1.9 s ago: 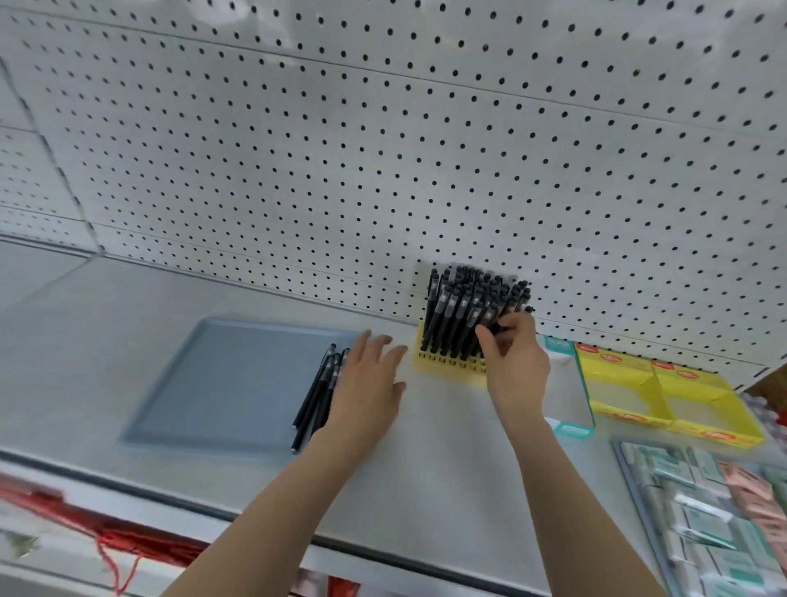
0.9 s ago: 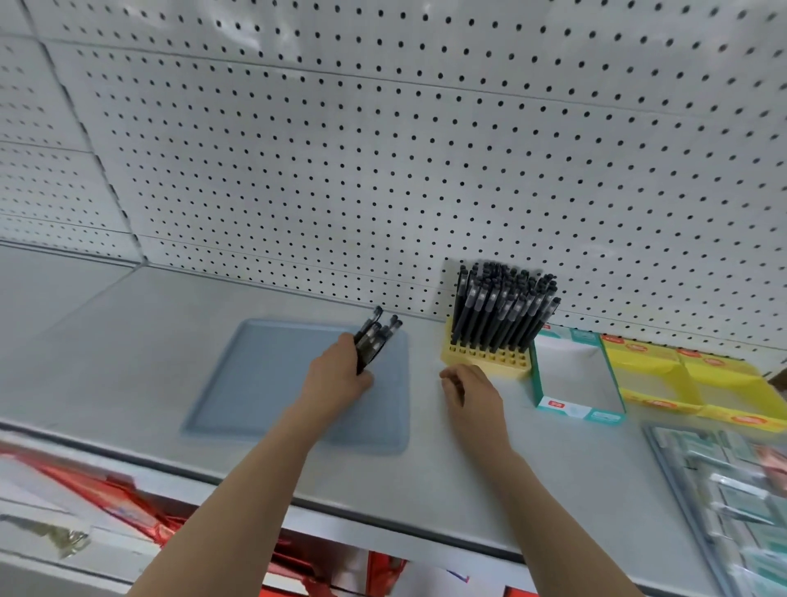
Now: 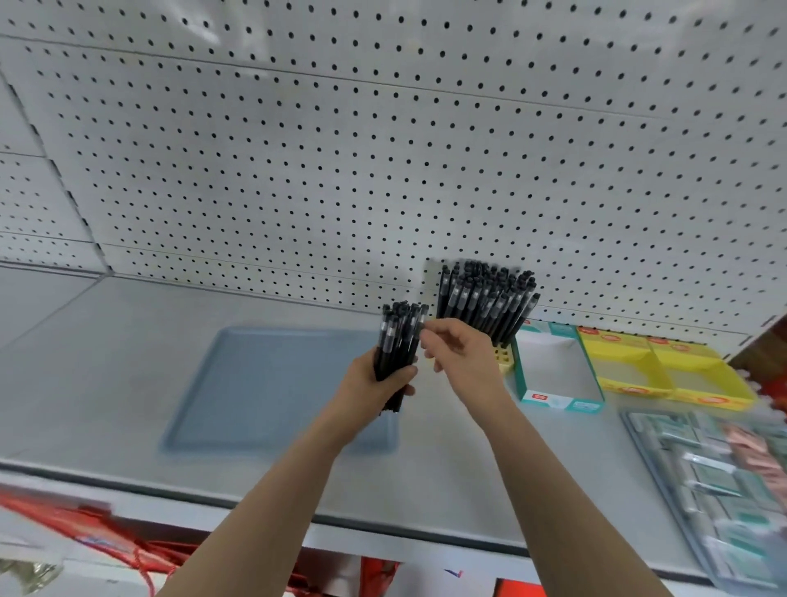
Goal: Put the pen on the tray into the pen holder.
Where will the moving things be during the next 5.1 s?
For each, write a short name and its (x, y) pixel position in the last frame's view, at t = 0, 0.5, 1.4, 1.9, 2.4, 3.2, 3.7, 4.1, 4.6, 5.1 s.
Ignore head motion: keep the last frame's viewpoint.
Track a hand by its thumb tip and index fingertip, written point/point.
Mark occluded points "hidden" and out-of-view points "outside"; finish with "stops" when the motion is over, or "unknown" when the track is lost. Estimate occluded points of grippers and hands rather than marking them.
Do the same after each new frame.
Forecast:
bunch of black pens: (397, 353) (443, 355) (432, 351) (433, 363) (423, 362) (435, 375) (422, 379) (421, 375) (424, 380) (386, 382)
black pen: hidden (468, 345) (510, 324) (504, 347) (519, 323) hidden hidden hidden hidden hidden
black pen: hidden hidden hidden hidden hidden (465, 368) (532, 321) (525, 323) (527, 322) hidden
black pen: hidden hidden hidden hidden hidden hidden hidden hidden (445, 365) (466, 318)
left hand: (414, 367)/(411, 359) (464, 373)/(458, 369) (453, 354)/(449, 357) (449, 355)/(448, 364) (438, 358)/(440, 356) (456, 370)/(453, 375) (439, 375)/(439, 372) (439, 369)/(438, 366) (447, 376)/(444, 371) (399, 371)/(396, 366)
right hand: (424, 333)/(421, 329) (471, 350)/(472, 344) (502, 324)/(503, 336) (529, 321)/(523, 326) (524, 311)/(522, 309) (471, 348)/(466, 360) (545, 307)/(542, 314) (528, 316)/(530, 322) (453, 346)/(451, 353) (484, 300)/(484, 306)

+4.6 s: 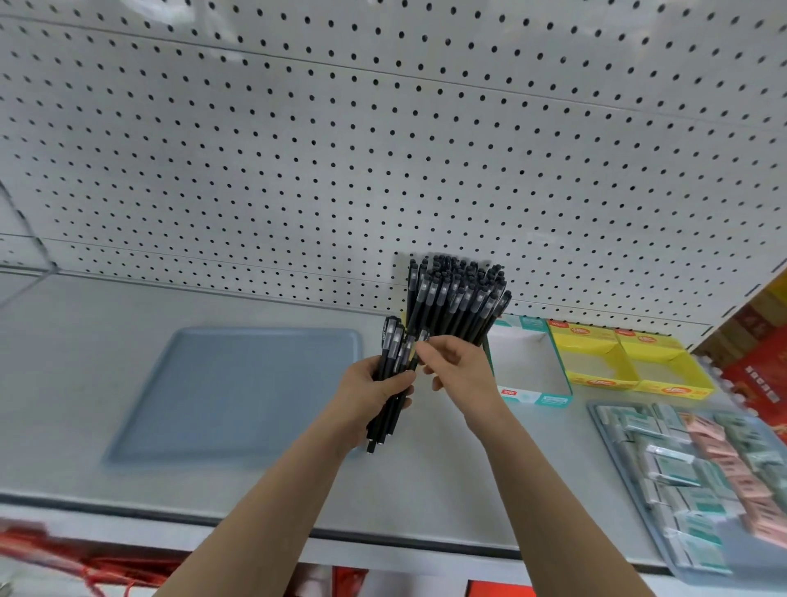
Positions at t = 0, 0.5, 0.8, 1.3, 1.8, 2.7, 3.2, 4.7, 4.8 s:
bunch of black pens: (390, 379) (352, 382) (352, 378) (366, 378) (344, 382) (365, 382) (358, 388) (374, 377) (374, 372)
black pen: (412, 363) (433, 314) (417, 316) hidden hidden hidden hidden hidden hidden
black pen: hidden hidden hidden (386, 353) (449, 316) hidden hidden hidden hidden
black pen: hidden hidden hidden hidden hidden (391, 368) (465, 314) hidden hidden
left hand: (414, 375)/(411, 369) (365, 370)/(362, 365) (370, 365)/(368, 362) (388, 365)/(389, 365) (361, 363)/(359, 358) (390, 368)/(390, 364) (376, 367)/(377, 364) (385, 362)/(394, 355) (387, 359)/(397, 354)
right hand: (419, 344)/(418, 351) (451, 296)/(452, 302) (423, 304)/(427, 308) (390, 336)/(392, 344) (462, 298)/(461, 300) (404, 340)/(400, 346) (478, 297)/(479, 297) (468, 297)/(466, 298) (459, 304)/(460, 309)

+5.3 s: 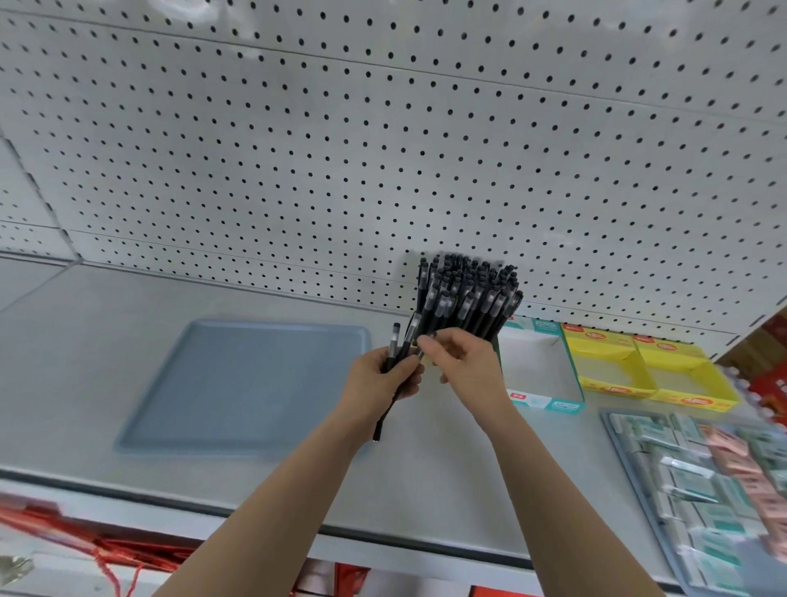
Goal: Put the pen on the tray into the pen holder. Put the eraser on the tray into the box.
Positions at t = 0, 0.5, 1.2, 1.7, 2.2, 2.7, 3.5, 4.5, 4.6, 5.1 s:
bunch of black pens: (391, 375) (381, 377) (400, 367) (406, 384) hidden hidden hidden hidden hidden hidden
black pen: (409, 345) (498, 314) (476, 322) hidden hidden hidden hidden hidden hidden hidden
black pen: hidden hidden hidden (424, 362) (480, 337) (490, 326) hidden hidden hidden hidden
black pen: hidden hidden hidden hidden (403, 386) (405, 382) (526, 322) hidden hidden hidden
left hand: (415, 360)/(419, 361) (391, 360)/(398, 351) (409, 358)/(422, 355) (422, 366)/(435, 364) (417, 370)/(430, 366) (412, 366)/(427, 363) (448, 369)/(454, 349) (467, 398)/(476, 371) (505, 417)/(515, 388) (664, 435)/(634, 422)
right hand: (423, 339)/(425, 349) (509, 288)/(512, 294) (476, 302)/(483, 314) (438, 334)/(437, 340) (496, 305)/(500, 307) (484, 309)/(491, 304) (549, 293)/(549, 297) (575, 358)/(567, 347) (629, 390)/(613, 372) (686, 424)/(670, 398)

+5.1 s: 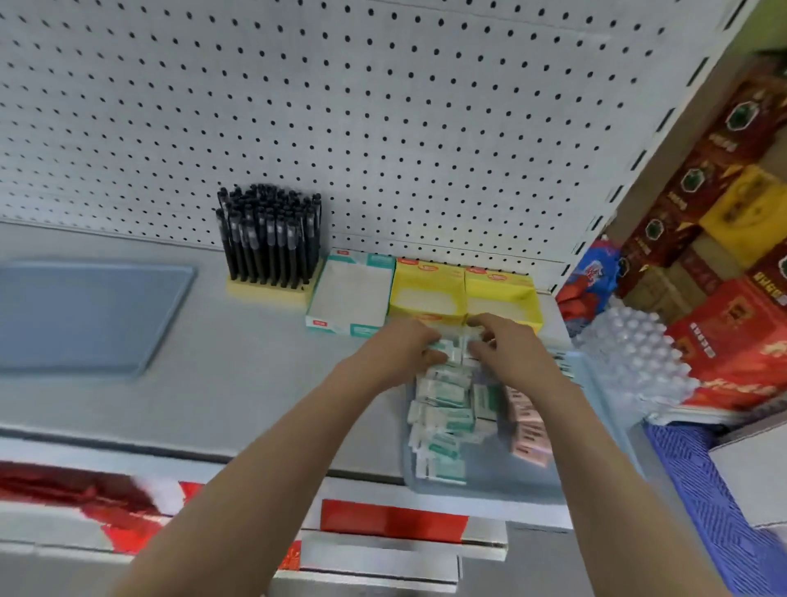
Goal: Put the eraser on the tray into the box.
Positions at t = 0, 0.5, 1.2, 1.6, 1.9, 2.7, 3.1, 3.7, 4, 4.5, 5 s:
handful of white and green erasers: (448, 350) (445, 347) (406, 333) (376, 334) (337, 337) (277, 299) (280, 298) (291, 302) (291, 297) (293, 301) (291, 290)
white and green eraser: hidden hidden hidden (425, 359) (423, 361) (338, 270) (339, 274) (316, 263) stops
white and green eraser: hidden hidden hidden hidden hidden hidden hidden (339, 275) (370, 279) (368, 279) hidden
left hand: (442, 353)/(430, 344) (443, 360)/(430, 332) (418, 312)/(415, 318) (385, 310)/(381, 308) (340, 310)/(338, 313) (291, 284)/(292, 283) (296, 283)/(300, 279) (299, 290)/(306, 281) (318, 300)/(308, 287) (317, 310)/(309, 290) (311, 296)/(309, 277)
right hand: (471, 343)/(469, 321) (456, 339)/(455, 314) (424, 304)/(408, 305) (417, 369)/(425, 356) (418, 372)/(416, 356) (342, 273)/(345, 267) (346, 278)/(347, 267) (350, 264)/(347, 255) (382, 275)/(376, 274) (373, 278)/(378, 279) (319, 276)/(320, 272)

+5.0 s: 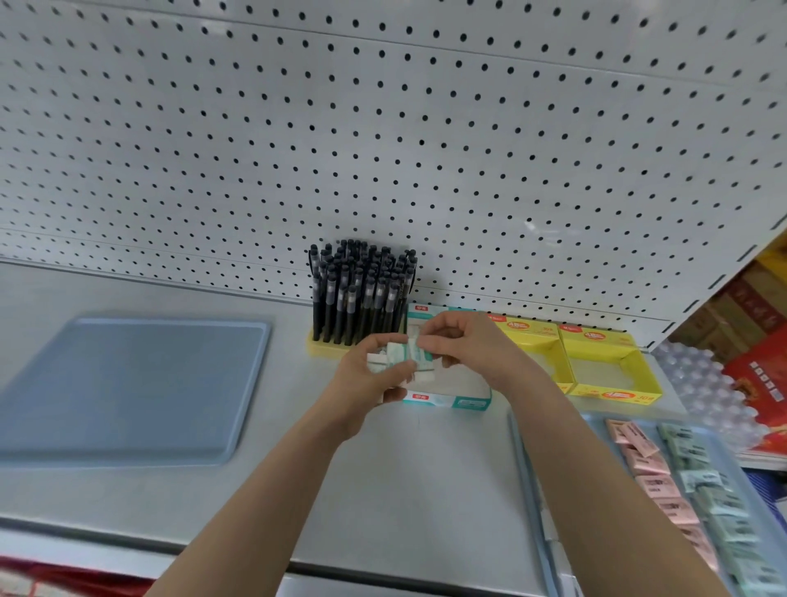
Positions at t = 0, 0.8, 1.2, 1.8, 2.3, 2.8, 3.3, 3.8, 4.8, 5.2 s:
handful of white and green erasers: (393, 361) (379, 371) (383, 362) (388, 365) (387, 366) (393, 353) (374, 354) (380, 366) (385, 350) hidden
white and green eraser: hidden hidden (405, 353) (465, 340) (456, 351) hidden hidden hidden hidden hidden
white and green eraser: hidden hidden hidden hidden hidden hidden (449, 347) (422, 356) stops
white and green eraser: hidden hidden hidden hidden hidden hidden hidden hidden (402, 361) (458, 345)
left hand: (414, 367)/(409, 344) (391, 382)/(396, 350) (403, 371)/(387, 339) (409, 377)/(393, 347) (408, 380)/(393, 353) (401, 368)/(406, 339) (386, 358)/(383, 340) (392, 381)/(390, 354) (394, 355)/(400, 335) (409, 380)/(404, 365)
right hand: (419, 343)/(420, 338) (431, 349)/(434, 341) (427, 326)/(425, 330) (475, 338)/(473, 333) (457, 357)/(455, 344) (429, 335)/(424, 335) (450, 327)/(450, 326) (424, 364)/(424, 348) (405, 352)/(404, 346) (464, 355)/(454, 338)

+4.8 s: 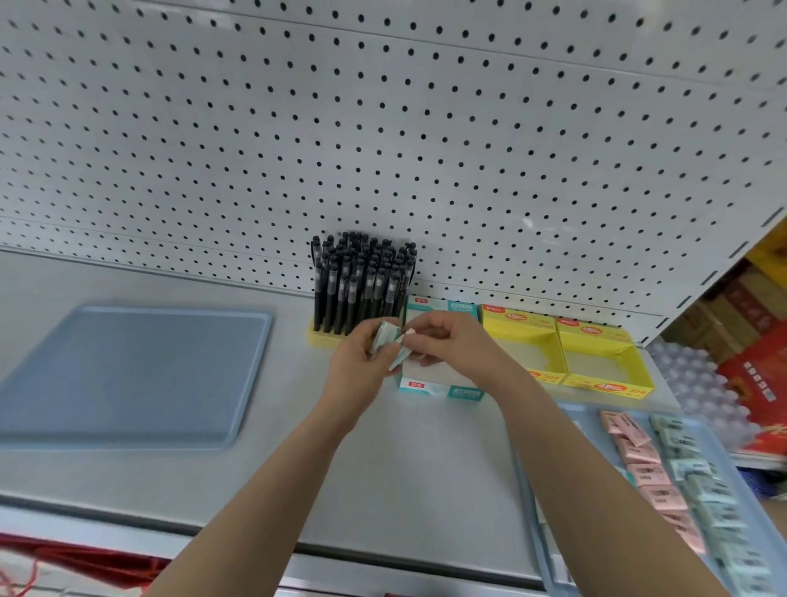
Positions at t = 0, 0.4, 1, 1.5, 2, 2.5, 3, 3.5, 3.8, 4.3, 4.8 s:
white and green eraser: (402, 350) (457, 336) (459, 354) hidden hidden hidden (466, 357) (466, 357) (466, 357) (466, 357) hidden
white and green eraser: hidden (393, 362) (391, 361) (436, 333) (418, 370) (424, 364) stops
small bunch of white and green erasers: hidden hidden hidden hidden hidden hidden (553, 432) (550, 429) (547, 428) (535, 385) (393, 353)
white and green eraser: hidden hidden hidden hidden hidden hidden hidden hidden (588, 423) (560, 389) (470, 363)
left hand: (394, 345)/(400, 324) (408, 370)/(404, 355) (401, 369)/(399, 348) (409, 368)/(397, 346) (410, 381)/(406, 356) (410, 381)/(407, 355) (533, 430)/(529, 404) (549, 436)/(532, 402) (550, 444)/(533, 417) (534, 392)/(528, 382) (394, 361)/(384, 346)
right hand: (405, 341)/(404, 336) (463, 346)/(453, 329) (460, 350)/(449, 344) (446, 334)/(451, 329) (436, 376)/(433, 362) (443, 360)/(442, 352) (578, 419)/(572, 406) (568, 441)/(558, 406) (576, 404)/(572, 394) (570, 389)/(568, 384) (480, 358)/(471, 354)

